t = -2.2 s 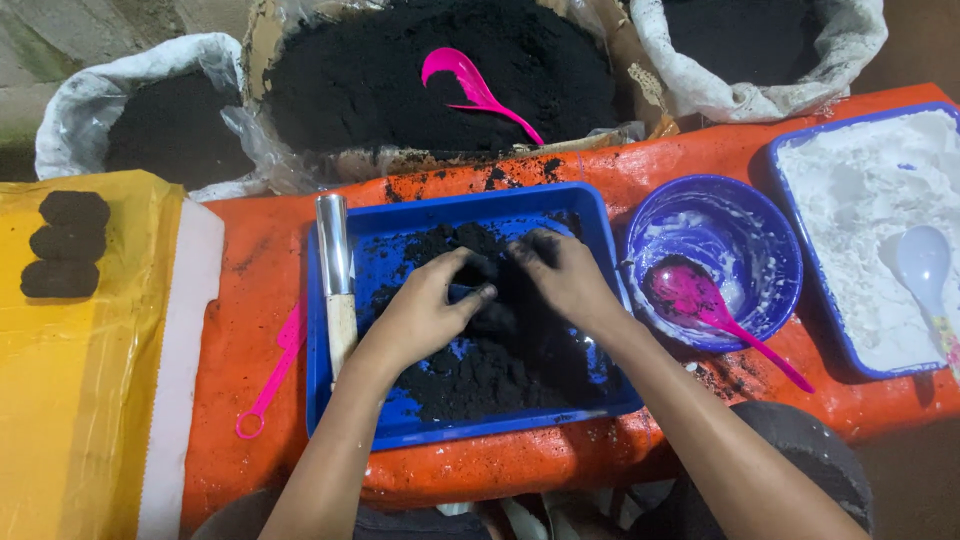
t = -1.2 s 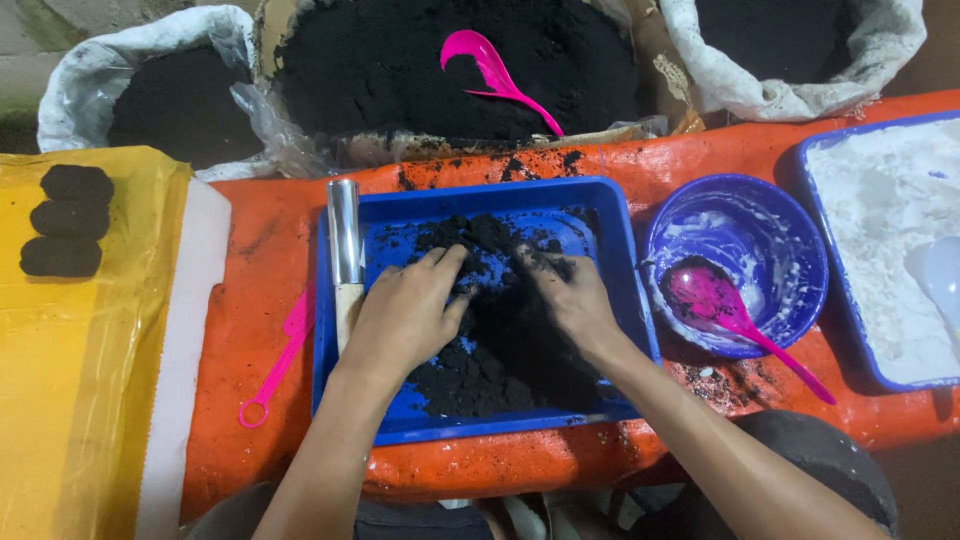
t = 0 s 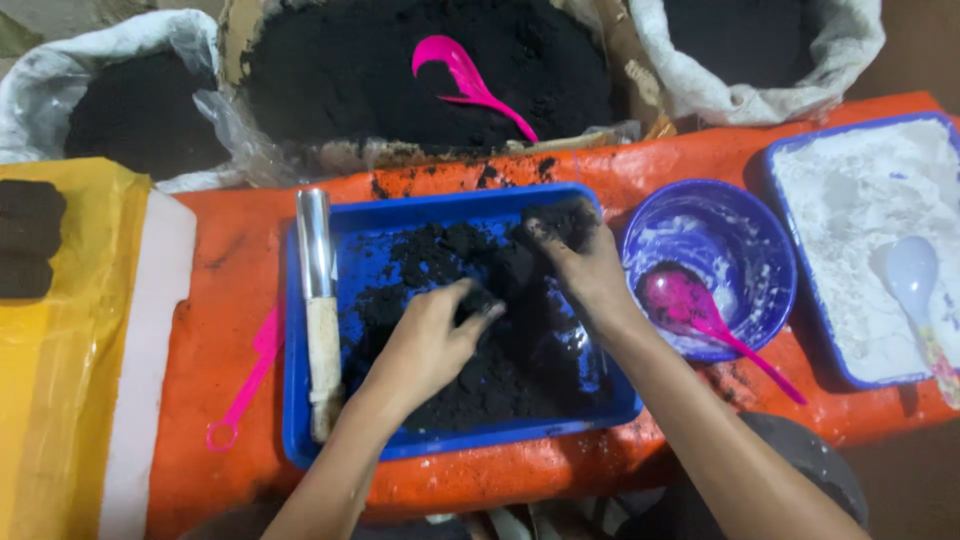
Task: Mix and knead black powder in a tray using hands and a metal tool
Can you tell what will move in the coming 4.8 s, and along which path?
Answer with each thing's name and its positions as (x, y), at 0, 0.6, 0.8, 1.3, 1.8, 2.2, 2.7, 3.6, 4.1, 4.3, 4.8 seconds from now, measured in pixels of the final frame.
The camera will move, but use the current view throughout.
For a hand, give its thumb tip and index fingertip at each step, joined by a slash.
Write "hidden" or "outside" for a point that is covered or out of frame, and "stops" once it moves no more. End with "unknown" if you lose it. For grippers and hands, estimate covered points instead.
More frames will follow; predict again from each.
damp black powder mixture: (483, 322) (467, 320) (467, 320) (477, 323) (471, 316) (459, 311) (465, 318) (482, 326) (474, 331) (467, 330) (475, 336)
left hand: (500, 321)/(503, 302) (456, 252)/(449, 237) (466, 278)/(455, 252) (471, 292)/(457, 241) (490, 310)/(476, 268) (419, 271)/(424, 282) (393, 246)/(427, 279) (420, 260)/(422, 220) (419, 246)/(433, 230) (408, 237)/(422, 221) (445, 253)/(440, 235)
right hand: (521, 228)/(533, 212) (460, 315)/(456, 250) (475, 303)/(463, 258) (537, 228)/(532, 261) (497, 276)/(498, 239) (453, 325)/(446, 252) (460, 319)/(461, 248) (575, 234)/(550, 259) (540, 232)/(528, 256) (532, 227)/(516, 247) (498, 271)/(490, 260)

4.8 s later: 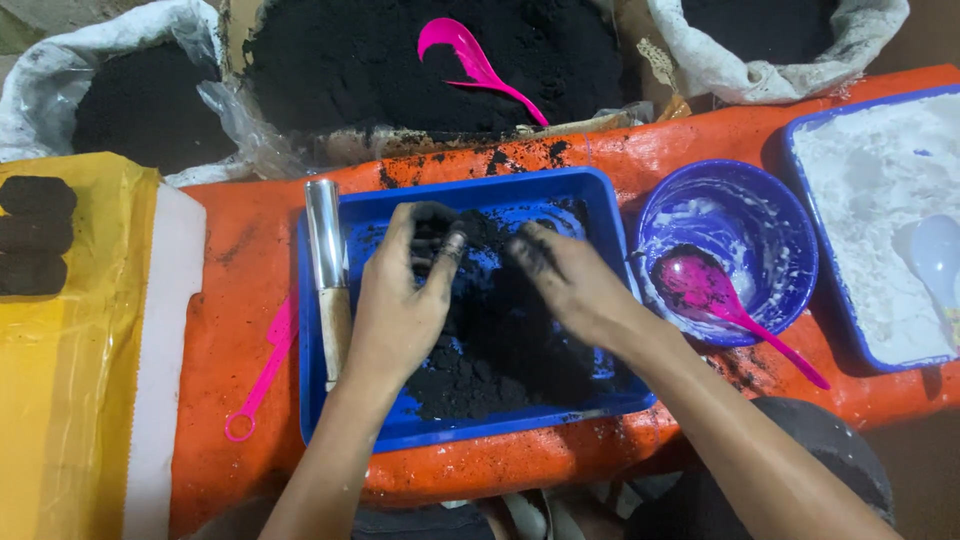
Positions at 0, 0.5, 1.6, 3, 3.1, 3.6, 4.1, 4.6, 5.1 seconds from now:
damp black powder mixture: (492, 322) (482, 330) (464, 322) (460, 335) (464, 336) (483, 318) (491, 330) (488, 302) (506, 318)
left hand: (461, 238)/(455, 220) (449, 281)/(442, 246) (412, 273)/(404, 228) (395, 276)/(391, 240) (395, 275)/(392, 237) (421, 278)/(411, 237) (456, 296)/(446, 248) (460, 238)/(465, 228) (461, 244)/(474, 291)
right hand: (514, 256)/(505, 245) (499, 317)/(503, 233) (484, 294)/(479, 250) (445, 423)/(421, 387) (475, 425)/(445, 397) (480, 391)/(497, 375) (482, 314)/(487, 309) (491, 308)/(488, 275) (522, 281)/(523, 279)

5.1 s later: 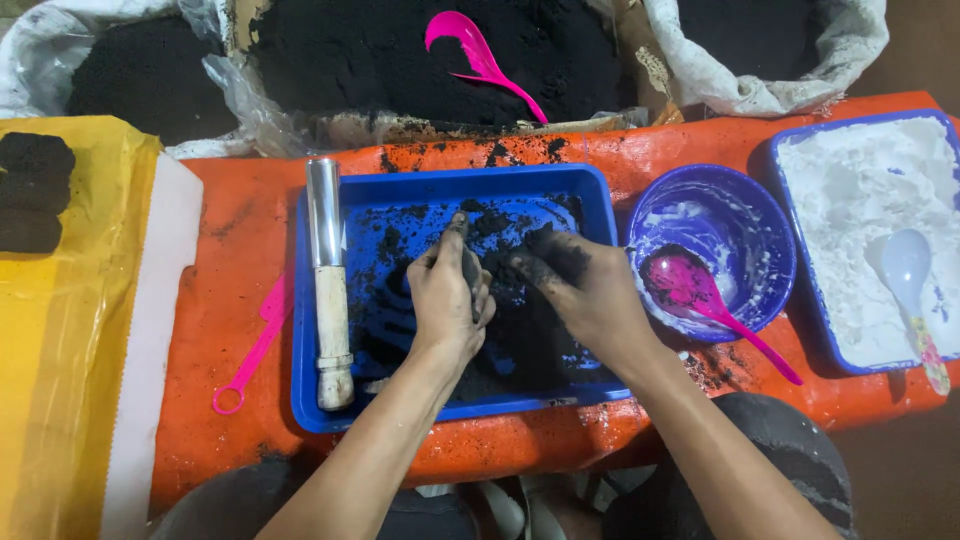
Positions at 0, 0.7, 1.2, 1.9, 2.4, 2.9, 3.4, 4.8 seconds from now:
damp black powder mixture: (502, 297) (524, 299) (501, 295) (482, 297) (508, 296) (513, 289) (488, 286) (506, 305)
left hand: (461, 224)/(473, 269) (533, 246)/(533, 206) (468, 221)/(479, 194) (423, 218)/(443, 259) (517, 245)/(503, 201) (508, 241)/(512, 228) (457, 236)/(495, 243) (473, 208)/(489, 250)
right hand: (520, 261)/(521, 259) (516, 230)/(517, 239) (544, 208)/(551, 260) (467, 290)/(460, 261) (523, 213)/(516, 234) (508, 229)/(492, 240) (486, 255)/(485, 240) (535, 221)/(535, 245)

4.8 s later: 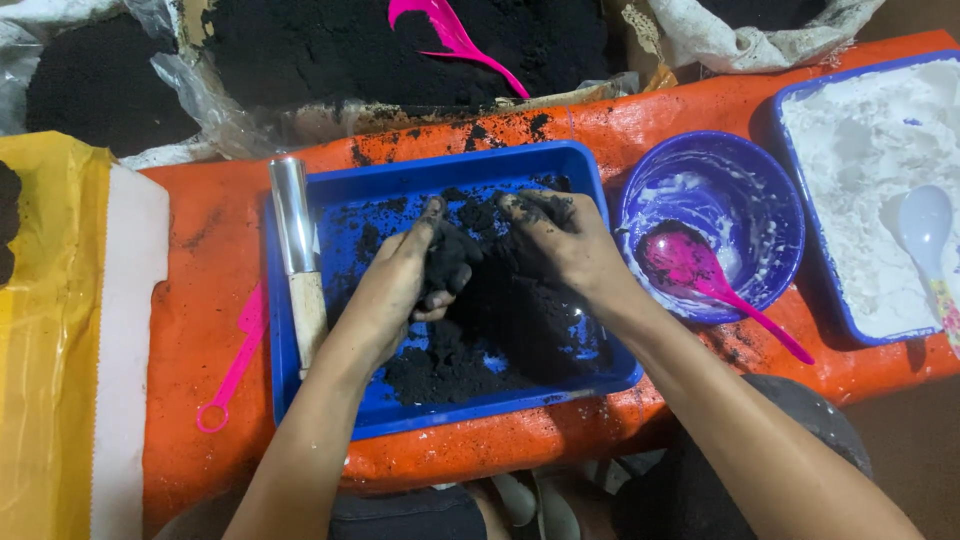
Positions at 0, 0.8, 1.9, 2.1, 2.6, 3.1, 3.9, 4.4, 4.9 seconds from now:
damp black powder mixture: (483, 307) (481, 304) (473, 307) (477, 316) (496, 327) (500, 334) (502, 327) (495, 334) (492, 327)
left hand: (438, 205)/(461, 249) (461, 245)/(470, 240) (456, 222)/(451, 221) (455, 253)/(453, 239) (477, 263)/(473, 251) (479, 259)/(477, 266) (477, 255)/(470, 206) (512, 247)/(508, 205) (458, 234)/(465, 242)
right hand: (508, 214)/(511, 240) (491, 225)/(489, 222) (485, 233)/(484, 217) (501, 242)/(480, 187) (513, 258)/(475, 207) (513, 254)/(494, 226) (503, 205)/(501, 199) (491, 186)/(486, 215) (505, 211)/(498, 208)

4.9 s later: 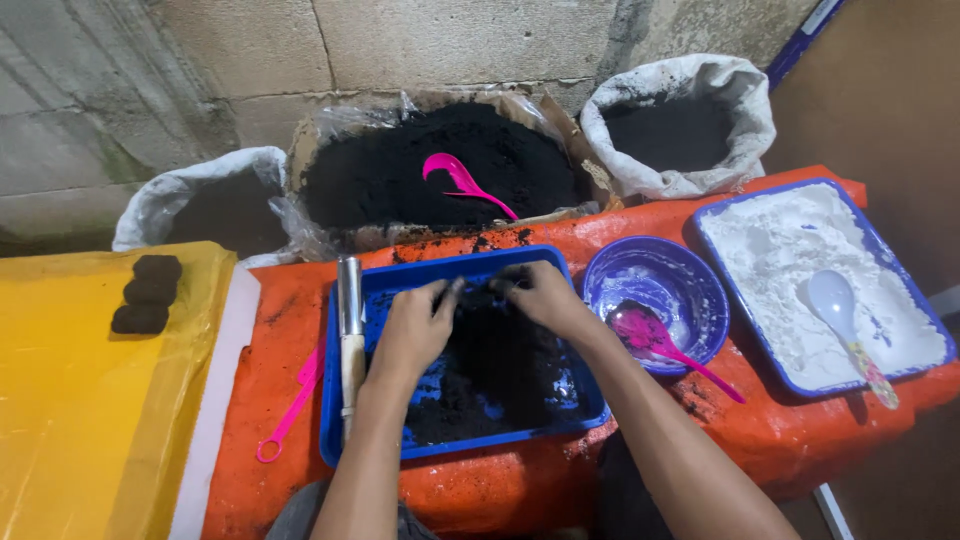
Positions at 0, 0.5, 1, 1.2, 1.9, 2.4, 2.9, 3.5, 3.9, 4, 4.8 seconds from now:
left hand: (458, 288)/(463, 298) (475, 337)/(478, 317) (479, 325)/(481, 312) (465, 345)/(471, 330) (469, 351)/(478, 326) (466, 327)/(460, 331) (463, 313)/(465, 296) (444, 282)/(444, 297) (459, 292)/(456, 279) (461, 295)/(458, 280) (458, 303)/(459, 303)
right hand: (492, 282)/(489, 282) (504, 306)/(504, 300) (505, 308)/(510, 302) (503, 304)/(513, 303) (518, 314)/(503, 284) (482, 335)/(483, 325) (475, 327)/(486, 317) (489, 301)/(485, 295) (502, 319)/(494, 300) stops

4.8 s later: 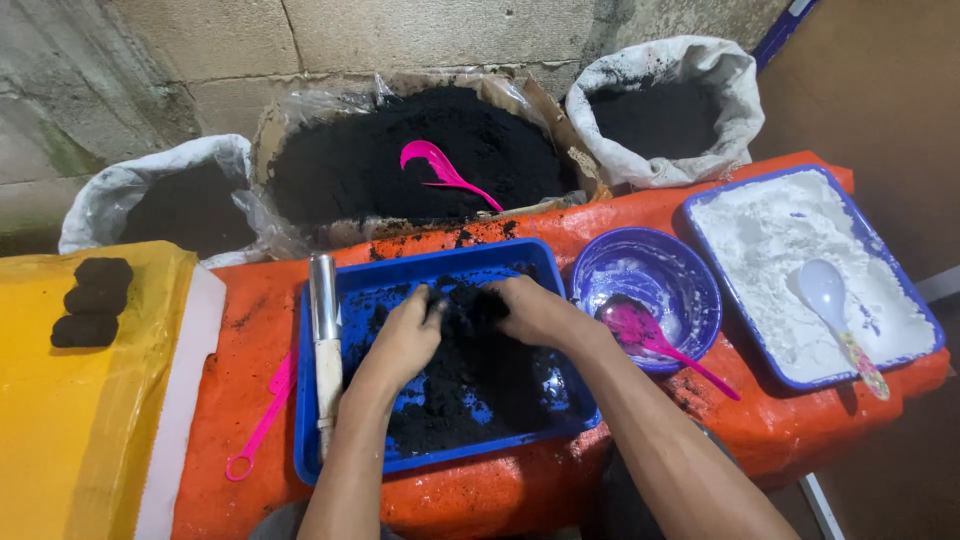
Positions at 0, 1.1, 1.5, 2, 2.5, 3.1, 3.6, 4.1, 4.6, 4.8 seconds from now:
left hand: (440, 306)/(441, 305) (455, 346)/(460, 308) (454, 343)/(459, 315) (457, 326)/(464, 308) (441, 314)/(446, 313) (438, 339)/(442, 325) (478, 342)/(462, 297) (481, 327)/(485, 309) (440, 279)/(445, 284) (428, 280)/(431, 287)
right hand: (482, 317)/(478, 303) (481, 325)/(472, 306) (483, 325)/(467, 293) (467, 316)/(450, 283) (496, 295)/(489, 287) (506, 327)/(507, 302) (475, 276)/(481, 284) (472, 261)/(472, 277) (494, 315)/(492, 296) (475, 311)/(474, 282)

